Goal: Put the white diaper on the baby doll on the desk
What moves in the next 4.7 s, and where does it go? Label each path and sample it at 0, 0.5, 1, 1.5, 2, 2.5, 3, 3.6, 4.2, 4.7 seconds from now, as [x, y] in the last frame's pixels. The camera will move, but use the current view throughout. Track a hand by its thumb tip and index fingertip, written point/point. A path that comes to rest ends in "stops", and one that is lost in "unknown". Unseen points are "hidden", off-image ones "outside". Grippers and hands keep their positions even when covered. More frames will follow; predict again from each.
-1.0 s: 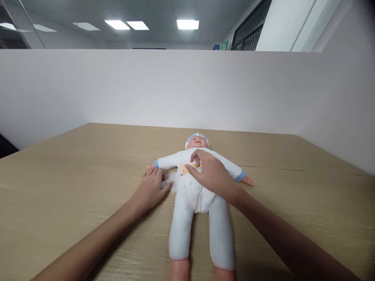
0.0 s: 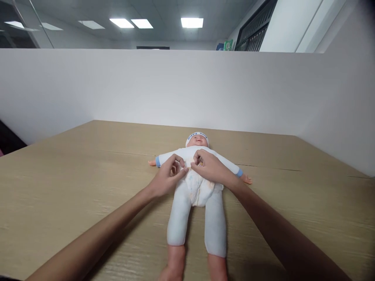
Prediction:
left hand: [189, 168]/[183, 167] [192, 211]/[187, 212] [195, 202]/[185, 205] [194, 201]/[187, 195] [194, 201]/[181, 189] [195, 200]/[190, 196] [195, 202]/[191, 198] [192, 194]/[192, 190] [173, 179]/[172, 172] [176, 163]/[173, 156]
right hand: [194, 162]/[198, 163] [208, 219]/[206, 218] [206, 209]/[207, 211] [205, 210]/[208, 212] [205, 214]/[207, 209] [209, 201]/[212, 201] [210, 200]/[212, 203] [212, 199]/[216, 203] [235, 183]/[234, 177] [219, 167]/[221, 165]

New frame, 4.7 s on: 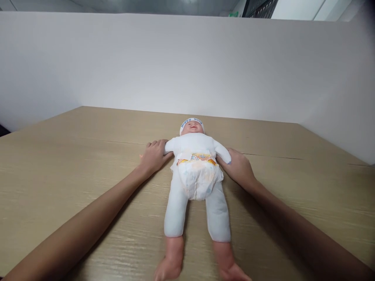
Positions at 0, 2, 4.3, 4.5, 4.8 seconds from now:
baby doll in white outfit: [195, 165] hidden outside outside hidden
white diaper: [197, 176] outside outside stops
right hand: [218, 156]/[220, 155] outside outside unknown

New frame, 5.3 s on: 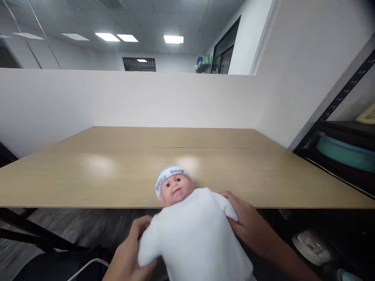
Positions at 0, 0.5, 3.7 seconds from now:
baby doll in white outfit: [198, 251] [197, 203] [185, 146]
left hand: [156, 245]/[157, 217] [164, 191]/[165, 181] unknown
right hand: [221, 214]/[216, 207] [221, 187]/[222, 183] unknown

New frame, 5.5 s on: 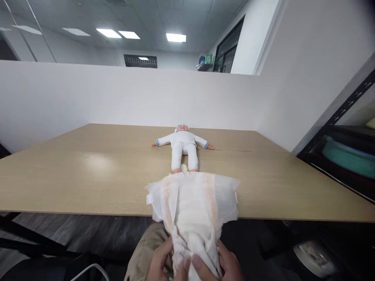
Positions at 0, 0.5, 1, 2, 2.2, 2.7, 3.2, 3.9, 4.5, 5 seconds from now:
baby doll in white outfit: [183, 145] [183, 145] [183, 145] [184, 139] [184, 136] [182, 136] [183, 141] [182, 144] [180, 151] [180, 151]
white diaper: hidden hidden [184, 206] [183, 187] [182, 175] [183, 169] [184, 164] [184, 164] [184, 160] [181, 147]

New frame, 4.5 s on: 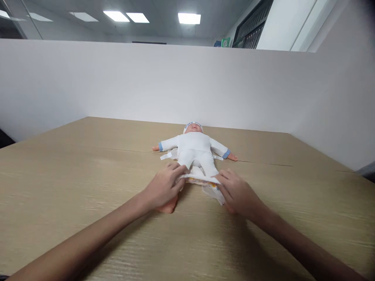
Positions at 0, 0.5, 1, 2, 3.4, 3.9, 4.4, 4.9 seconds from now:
white diaper: [199, 178] [193, 155] [194, 171] [192, 177] [192, 171] [189, 174] stops
left hand: [187, 177]/[187, 179] [187, 139]/[183, 142] unknown
right hand: [216, 182]/[211, 184] [201, 138]/[200, 147] [209, 154]/[211, 159] [220, 174]/[227, 173] [210, 171]/[202, 159] [182, 159]/[190, 158] [183, 159]/[189, 160] [193, 158]/[193, 157]

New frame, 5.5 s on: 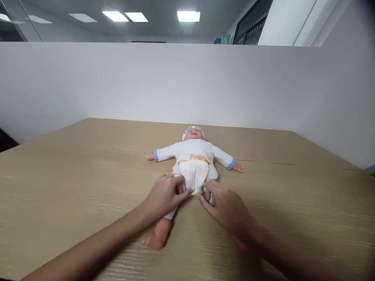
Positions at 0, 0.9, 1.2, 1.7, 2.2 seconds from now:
left hand: [192, 190]/[181, 194] [190, 188]/[182, 180] [189, 187]/[178, 177] [190, 182]/[190, 181] [169, 174]/[169, 170]
right hand: [200, 193]/[207, 198] [201, 192]/[207, 189] [204, 190]/[208, 187] [204, 186]/[209, 190] [227, 181]/[224, 177]

